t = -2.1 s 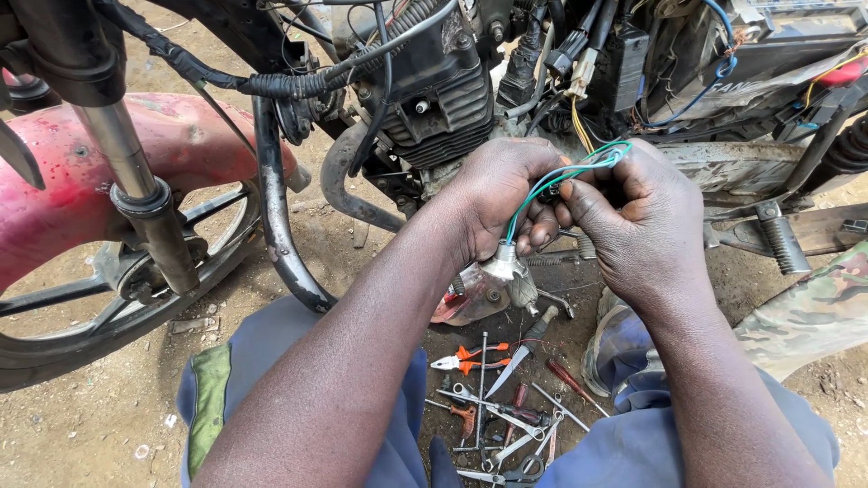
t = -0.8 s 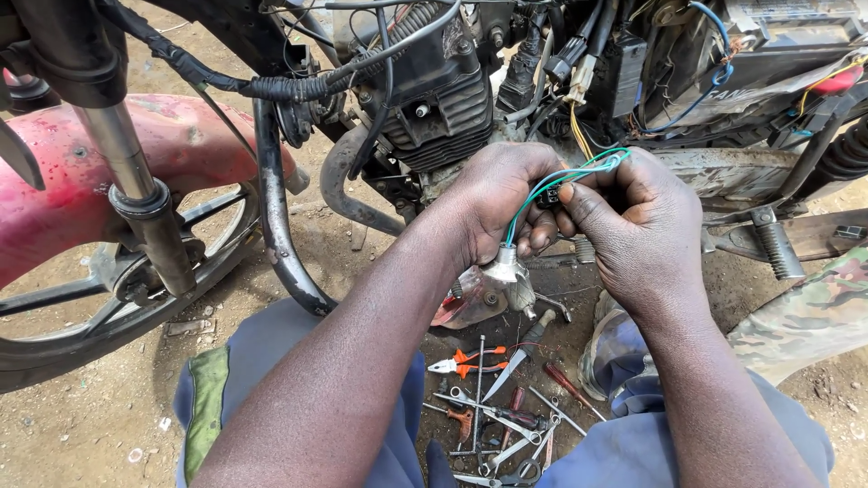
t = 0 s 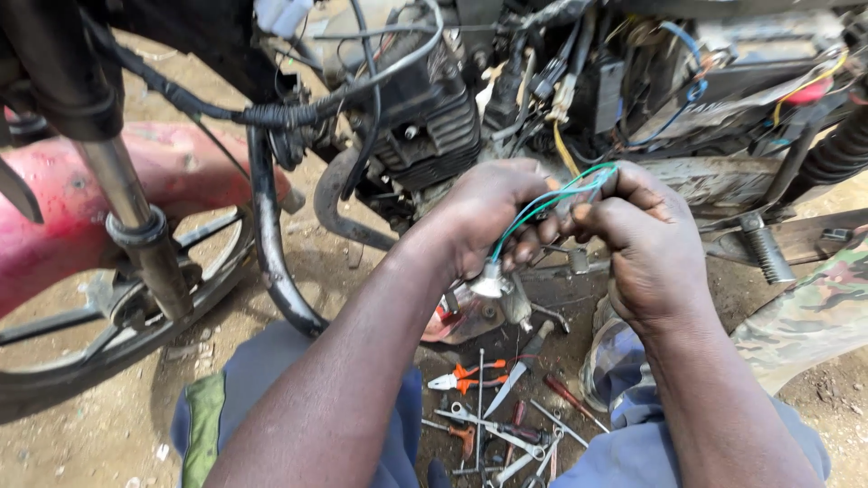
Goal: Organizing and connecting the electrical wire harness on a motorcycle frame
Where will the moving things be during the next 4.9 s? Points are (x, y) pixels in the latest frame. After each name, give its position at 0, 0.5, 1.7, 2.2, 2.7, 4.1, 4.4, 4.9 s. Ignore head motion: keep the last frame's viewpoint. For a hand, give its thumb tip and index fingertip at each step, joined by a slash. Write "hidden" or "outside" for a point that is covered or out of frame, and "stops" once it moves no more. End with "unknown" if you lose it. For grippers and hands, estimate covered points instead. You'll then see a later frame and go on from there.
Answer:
bulb socket with green wires: (532, 211) (504, 173) (533, 225) (533, 217) (541, 214) (541, 231) (539, 236) (543, 242)
small black multi-pin connector: hidden hidden hidden hidden (532, 172) (563, 196) (558, 196) hidden
left hand: (552, 200)/(560, 209) (523, 139)/(509, 145) (549, 197)/(541, 203) (559, 185)/(553, 185) (544, 190)/(544, 165) (559, 211)/(574, 189) (547, 222)/(567, 206) (576, 195)/(572, 202)
right hand: (576, 217)/(577, 215) (598, 198)/(609, 204) (684, 153)/(688, 155) (605, 190)/(605, 193) (633, 165)/(637, 163) (588, 193)/(582, 184) (579, 192)/(578, 180) (571, 198)/(584, 156)

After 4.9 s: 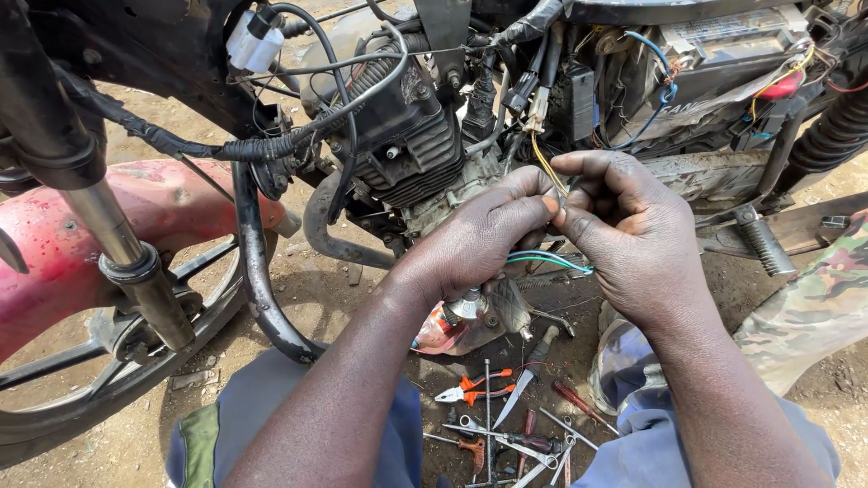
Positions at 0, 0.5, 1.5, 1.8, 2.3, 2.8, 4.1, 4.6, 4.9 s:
bulb socket with green wires: (526, 255) (462, 170) (444, 183) (442, 191) (445, 191) (492, 214) (523, 234) stops
left hand: (555, 206)/(551, 214) (458, 145)/(460, 155) (445, 159)/(450, 165) (444, 162)/(446, 166) (451, 166)/(453, 166) (507, 190)/(506, 191) (534, 222)/(542, 206) (533, 222)/(538, 206) (535, 215)/(539, 206)
right hand: (550, 210)/(559, 167) (542, 220)/(518, 206) (474, 205)/(476, 199) (472, 201)/(468, 191) (471, 196)/(471, 185) (510, 186)/(516, 171) (554, 187)/(557, 176) (550, 194)/(550, 182) (553, 194)/(551, 183)

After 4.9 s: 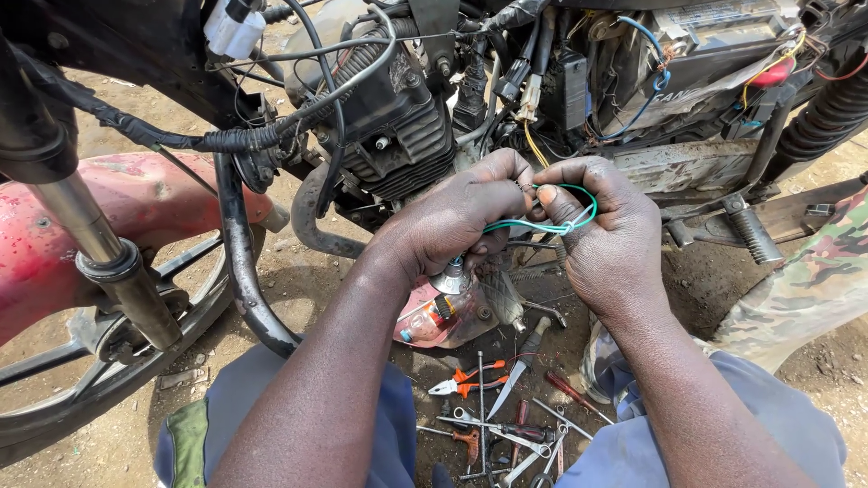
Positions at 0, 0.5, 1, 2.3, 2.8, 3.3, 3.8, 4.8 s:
bulb socket with green wires: (513, 224) (510, 216) (432, 167) (431, 179) (469, 192) (512, 215) (514, 228) (516, 230)
small black multi-pin connector: hidden hidden hidden hidden hidden (504, 177) (516, 195) hidden
left hand: (527, 206)/(532, 197) (531, 181)/(525, 195) (432, 131)/(439, 147) (432, 134)/(442, 150) (480, 164)/(485, 171) (507, 209)/(521, 186) (517, 222)/(528, 202) (541, 203)/(539, 201)
right hand: (546, 185)/(544, 172) (544, 180)/(542, 167) (478, 204)/(472, 189) (458, 194)/(468, 198) (494, 168)/(498, 150) (550, 180)/(554, 171) (554, 192)/(552, 189) (544, 193)/(543, 189)

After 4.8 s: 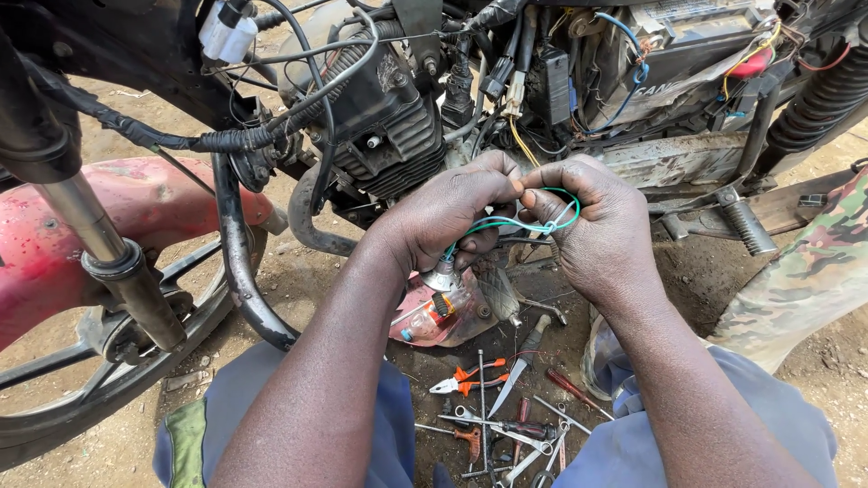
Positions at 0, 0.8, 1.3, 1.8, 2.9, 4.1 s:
bulb socket with green wires: (499, 221) (420, 162) (418, 177) (421, 177) (487, 206) (513, 217)
left hand: (521, 194)/(520, 193) (414, 133)/(415, 136) (415, 146)/(413, 152) (421, 147)/(421, 155) (497, 183)/(494, 175) (537, 201)/(525, 173)
right hand: (525, 185)/(525, 181) (475, 206)/(470, 195) (454, 194)/(458, 181) (450, 192)/(453, 178) (504, 176)/(507, 160) (538, 171)/(543, 156)

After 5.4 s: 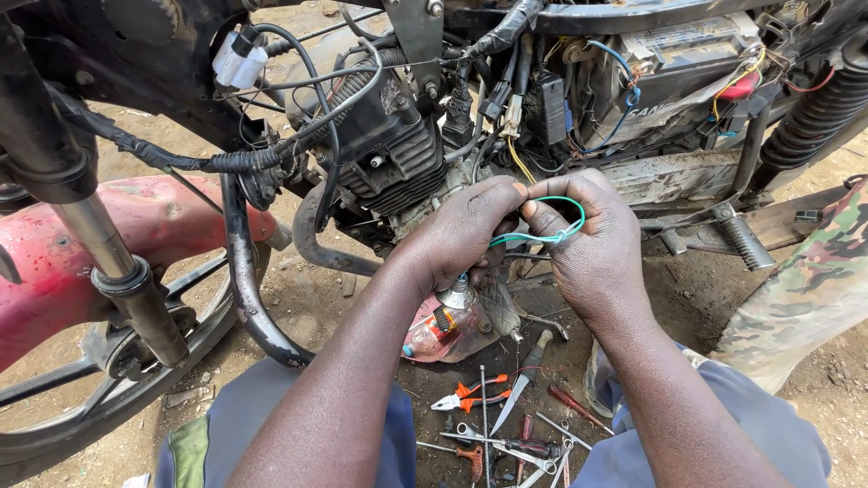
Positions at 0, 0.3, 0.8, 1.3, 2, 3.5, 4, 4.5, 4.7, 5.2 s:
bulb socket with green wires: (513, 237) (470, 192) (416, 184) (420, 182) (424, 183) (440, 197) (485, 216) (517, 231) (519, 233) (519, 238)
left hand: (527, 194)/(516, 221) (470, 164)/(490, 183) (413, 149)/(442, 157) (405, 150)/(412, 163) (409, 153)/(430, 170) (433, 156)/(453, 172) (492, 179)/(496, 175) (535, 190)/(536, 196) (536, 191)/(539, 200) (515, 224)/(534, 190)
right hand: (524, 197)/(528, 189) (513, 194)/(518, 175) (453, 203)/(453, 196) (455, 196)/(432, 159) (457, 196)/(453, 188) (455, 193)/(454, 180) (497, 188)/(509, 170) (545, 195)/(549, 192) (538, 197)/(547, 180) (544, 191)/(549, 186)

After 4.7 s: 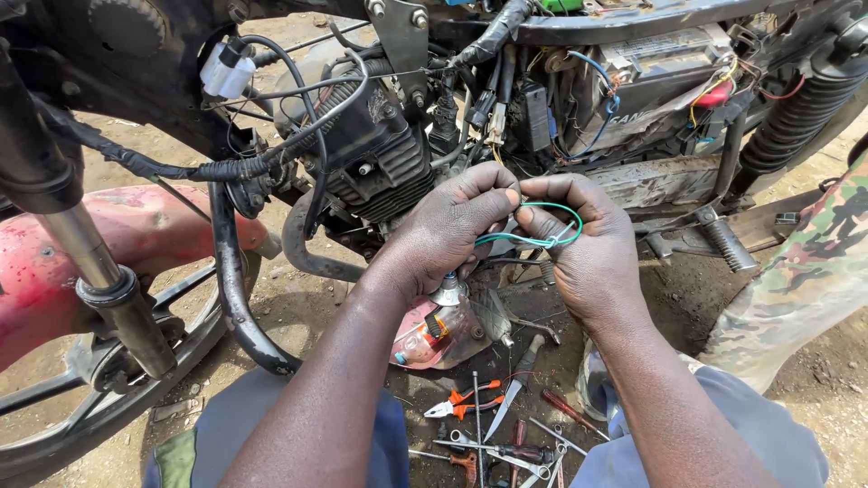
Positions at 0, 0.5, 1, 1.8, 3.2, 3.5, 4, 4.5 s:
bulb socket with green wires: (505, 237) (504, 242) (509, 254) (503, 249) (424, 199) (426, 203) (436, 202) (437, 206)
small black multi-pin connector: hidden (494, 189) (506, 203) hidden hidden hidden hidden hidden
left hand: (520, 197)/(522, 205) (499, 229)/(518, 195) (515, 222)/(545, 183) (515, 200)/(540, 183) (418, 160)/(435, 160) (418, 160)/(433, 161) (418, 159)/(432, 162) (418, 163)/(443, 168)
right hand: (522, 202)/(531, 186) (527, 196)/(532, 191) (523, 200)/(526, 193) (519, 207)/(525, 206) (442, 220)/(436, 216) (441, 216)/(438, 210) (444, 216)/(447, 216) (447, 184)/(454, 187)

